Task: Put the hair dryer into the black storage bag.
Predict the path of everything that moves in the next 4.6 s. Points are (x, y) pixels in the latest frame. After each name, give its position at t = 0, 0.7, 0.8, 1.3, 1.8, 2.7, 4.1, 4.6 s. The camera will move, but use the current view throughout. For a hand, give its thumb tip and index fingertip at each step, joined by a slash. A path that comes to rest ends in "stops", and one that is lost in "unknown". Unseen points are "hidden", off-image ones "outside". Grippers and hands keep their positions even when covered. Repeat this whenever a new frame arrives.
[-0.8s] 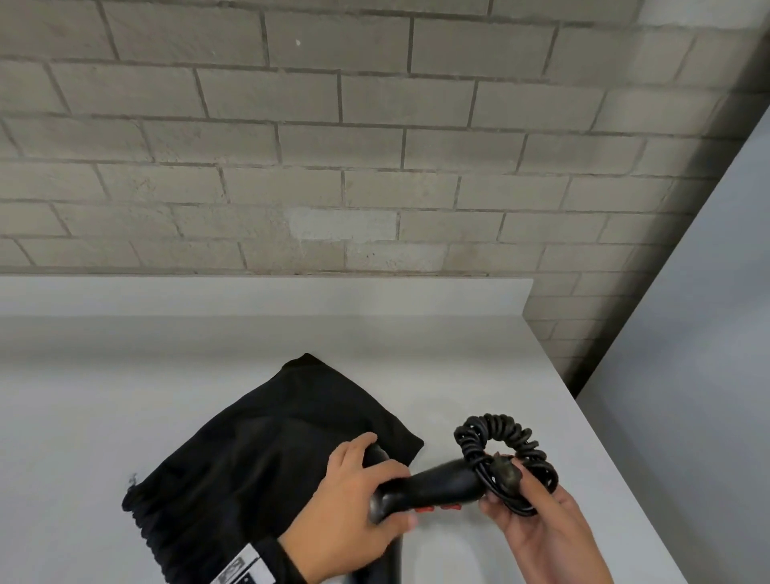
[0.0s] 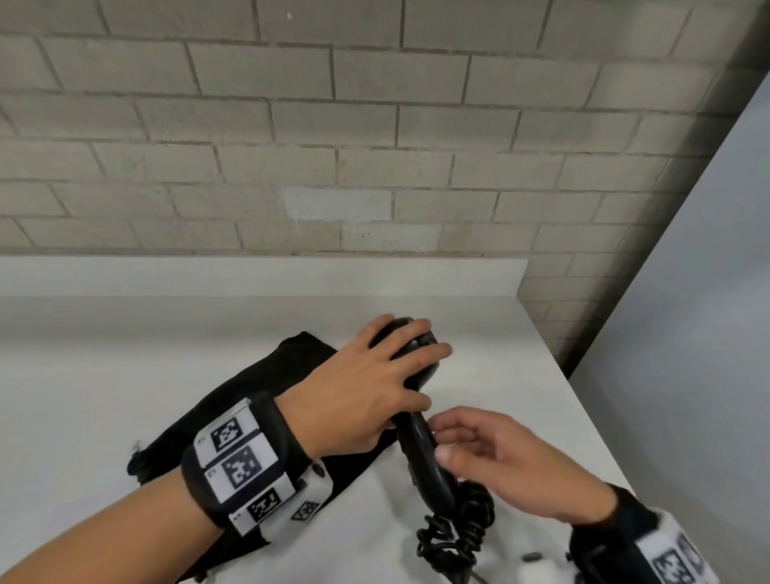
black hair dryer with coiled cord: (413, 409) (548, 381) (562, 395) (545, 398) (525, 379) (410, 428) (401, 470) (402, 494)
black drawstring storage bag: (253, 391) (285, 432) (279, 438) (317, 407) (346, 385) (343, 351) (359, 385) (354, 383)
left hand: (390, 431)/(416, 414) (238, 465)/(263, 451) (173, 513)/(235, 493) (274, 473)/(286, 465) (357, 443)/(387, 438) (344, 415)/(404, 353) (383, 484)/(378, 427) (357, 483)/(389, 445)
right hand: (433, 448)/(424, 425) (529, 427)/(514, 423) (541, 439)/(529, 440) (516, 453)/(509, 443) (494, 442)/(489, 424) (446, 478)/(434, 427) (446, 574)/(438, 511) (397, 520)/(394, 490)

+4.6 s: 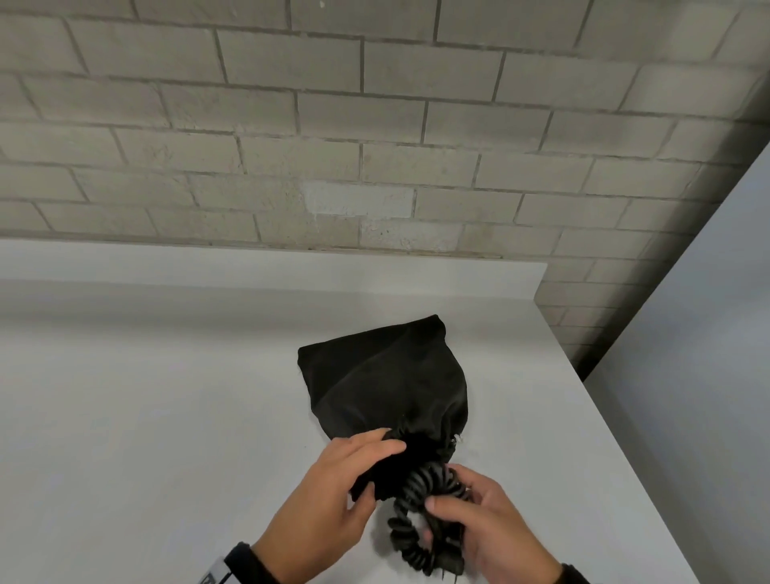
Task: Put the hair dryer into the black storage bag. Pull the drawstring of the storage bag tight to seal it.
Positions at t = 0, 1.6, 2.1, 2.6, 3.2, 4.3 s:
black hair dryer with coiled cord: (423, 500) (396, 469) hidden hidden hidden hidden
black drawstring storage bag: (387, 388) (397, 391) (385, 404) (375, 417) (373, 430) (383, 460)
left hand: (378, 487)/(414, 450) (369, 462)/(371, 446) unknown
right hand: (419, 526)/(414, 495) (420, 434)/(408, 430) unknown

